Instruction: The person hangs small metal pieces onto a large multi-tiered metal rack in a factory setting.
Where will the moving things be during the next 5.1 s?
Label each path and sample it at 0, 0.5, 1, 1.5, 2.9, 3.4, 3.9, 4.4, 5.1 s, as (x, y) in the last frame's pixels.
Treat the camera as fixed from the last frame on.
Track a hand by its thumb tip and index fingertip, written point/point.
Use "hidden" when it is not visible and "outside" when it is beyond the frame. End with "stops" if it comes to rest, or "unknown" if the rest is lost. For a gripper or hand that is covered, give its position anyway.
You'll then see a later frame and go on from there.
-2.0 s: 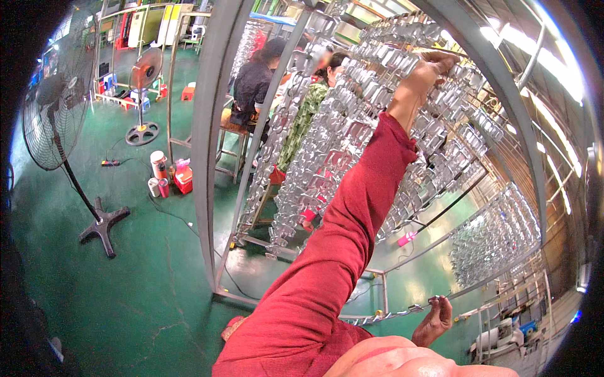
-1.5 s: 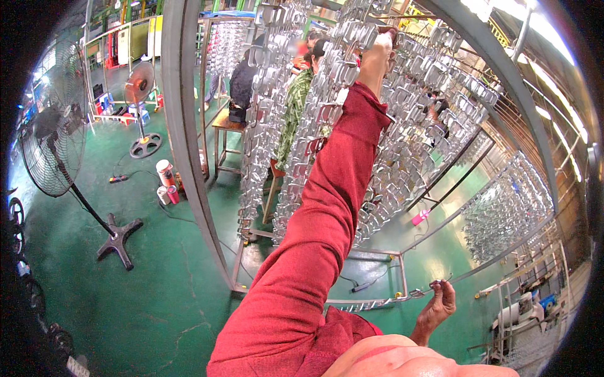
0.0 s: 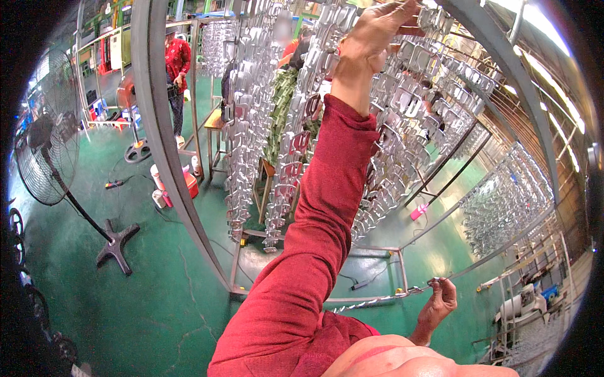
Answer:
string of silver metal pieces: (385, 300) (387, 300) (386, 304) (396, 299) (379, 303) (393, 303) (402, 308) (389, 305) (391, 308)
string of silver metal pieces: hidden (385, 143) (371, 145) hidden hidden hidden hidden hidden hidden
string of silver metal pieces: hidden hidden hidden hidden (389, 137) (368, 139) hidden hidden hidden
left hand: (408, 2)/(413, 7) (407, 2)/(407, 1) (382, 8)/(379, 6) (377, 5)/(375, 5) (420, 4)/outside (389, 16)/(385, 12) (387, 5)/(382, 5) (374, 14)/(371, 14) (371, 69)/(368, 64)
right hand: (436, 283)/(441, 280) (441, 281)/(444, 279) (436, 283)/(440, 280) (437, 283)/(442, 281) (437, 288)/(442, 286) (437, 285)/(441, 283) (440, 288)/(444, 287) (437, 290)/(444, 289) (426, 283)/(449, 265)

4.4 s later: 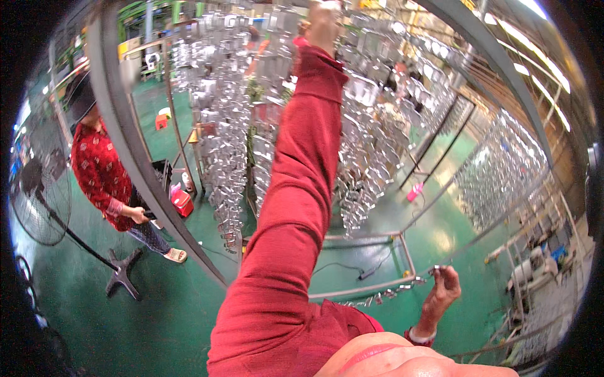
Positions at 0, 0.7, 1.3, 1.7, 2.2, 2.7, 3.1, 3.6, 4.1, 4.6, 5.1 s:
string of silver metal pieces: (389, 293) (390, 296) (362, 305) (350, 294) (328, 199) (317, 187) (314, 196) (308, 210) (303, 224) (332, 145) hidden
string of silver metal pieces: hidden hidden hidden hidden hidden hidden hidden hidden (367, 179) (383, 160) (396, 220)
left hand: (331, 5)/(327, 5) (324, 64)/(321, 59) (376, 285)/(379, 274) (349, 259)/(355, 256) (338, 120)/(339, 111) (328, 89)/(323, 85) (341, 97)/(333, 94) (332, 97)/(332, 94) (330, 83)/(327, 81) (346, 45)/(341, 46) outside
right hand: (436, 272)/(442, 269) (421, 267)/(443, 245) (374, 282)/(403, 242) (404, 233)/(420, 200) (462, 112)/(441, 86) (384, 1)/outside outside unknown

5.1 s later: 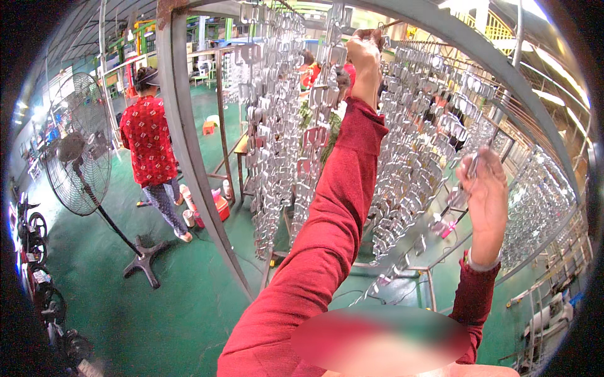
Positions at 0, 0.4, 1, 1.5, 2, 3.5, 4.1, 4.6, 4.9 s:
string of silver metal pieces: (420, 245) (434, 242) (425, 235) (390, 270) (381, 214) (345, 166) hidden hidden hidden
string of silver metal pieces: hidden hidden hidden hidden (432, 185) (432, 185) (427, 193) (423, 198) (429, 198)
left hand: (376, 32)/(376, 30) (384, 29)/(380, 31) (405, 90)/(401, 89) (390, 229)/(390, 220) (390, 124)/(389, 119) (374, 33)/(367, 36) (484, 82)/(472, 81) (481, 83)/(474, 84) (486, 100)/(476, 89)
right hand: (481, 165)/(479, 150) (483, 185)/(480, 173) (467, 179)/(480, 160) (391, 231)/(417, 208) (448, 261)/(461, 242) (464, 300)/(458, 298) (469, 318)/(463, 315) (471, 323)/(466, 321) (472, 322)/(467, 320)

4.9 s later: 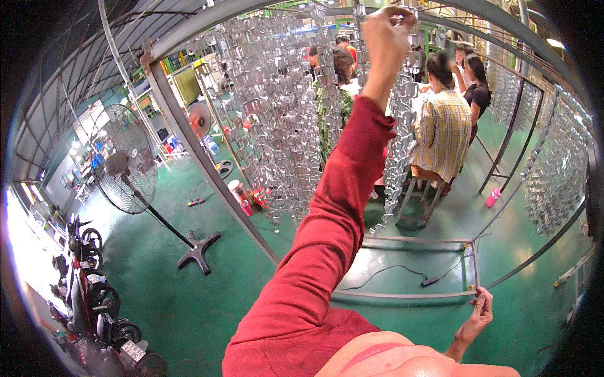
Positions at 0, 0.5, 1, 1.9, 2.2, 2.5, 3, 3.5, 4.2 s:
string of silver metal pieces: (400, 141) (349, 157) (300, 133) (307, 120) hidden hidden hidden hidden hidden
string of silver metal pieces: hidden (405, 101) (405, 101) (405, 101) (405, 101) (405, 101) (424, 119) (386, 122) (333, 130)
left hand: (414, 20)/(401, 15) (326, 23)/(323, 23) (284, 10)/(285, 13) (293, 8)/(290, 9) (324, 18)/(316, 19) (414, 8)/outside (405, 3)/outside unknown
right hand: (483, 295)/(478, 291) (466, 286)/(460, 284) (459, 266)/(452, 265) (477, 225)/(470, 226) (480, 213)/(474, 214) (481, 209)/(476, 211) (481, 219)/(476, 219) (477, 211)/(470, 212) (465, 209)/(459, 212)

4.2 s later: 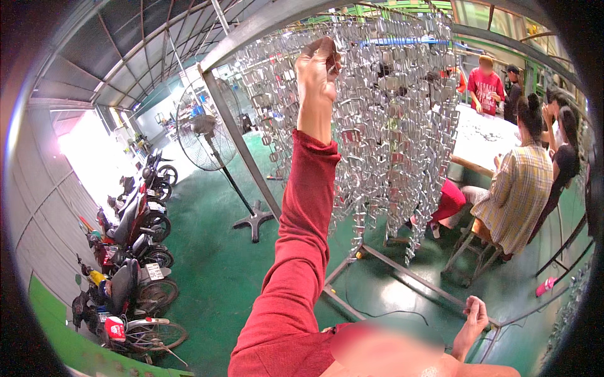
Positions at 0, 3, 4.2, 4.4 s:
string of silver metal pieces: (355, 160) (368, 181) (328, 132) (330, 134)
left hand: (327, 40)/(325, 41) (398, 28)/(396, 24) (317, 20)/(318, 20) (320, 21)/(321, 24)

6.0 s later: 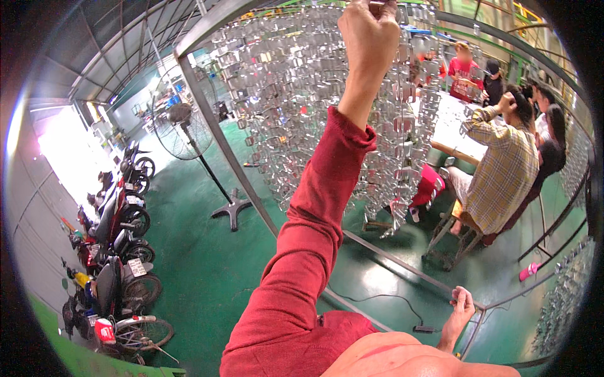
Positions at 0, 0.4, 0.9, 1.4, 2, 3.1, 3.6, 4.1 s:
string of silver metal pieces: (401, 132) (340, 156) (301, 129) (305, 118) (307, 120) hidden hidden hidden
string of silver metal pieces: hidden (419, 117) (419, 117) (419, 117) (419, 117) (422, 170) hidden hidden
left hand: (391, 3)/outside (328, 19)/(326, 16) (278, 12)/(283, 11) (286, 2)/(288, 2) (289, 3)/(291, 4) outside unknown
right hand: (465, 291)/(458, 289) (455, 278)/(448, 278) (452, 277)/(445, 276) (453, 279)/(446, 279) (458, 284)/(451, 283) (466, 306)/(461, 303) (464, 295)/(459, 291) (459, 293)/(452, 291)

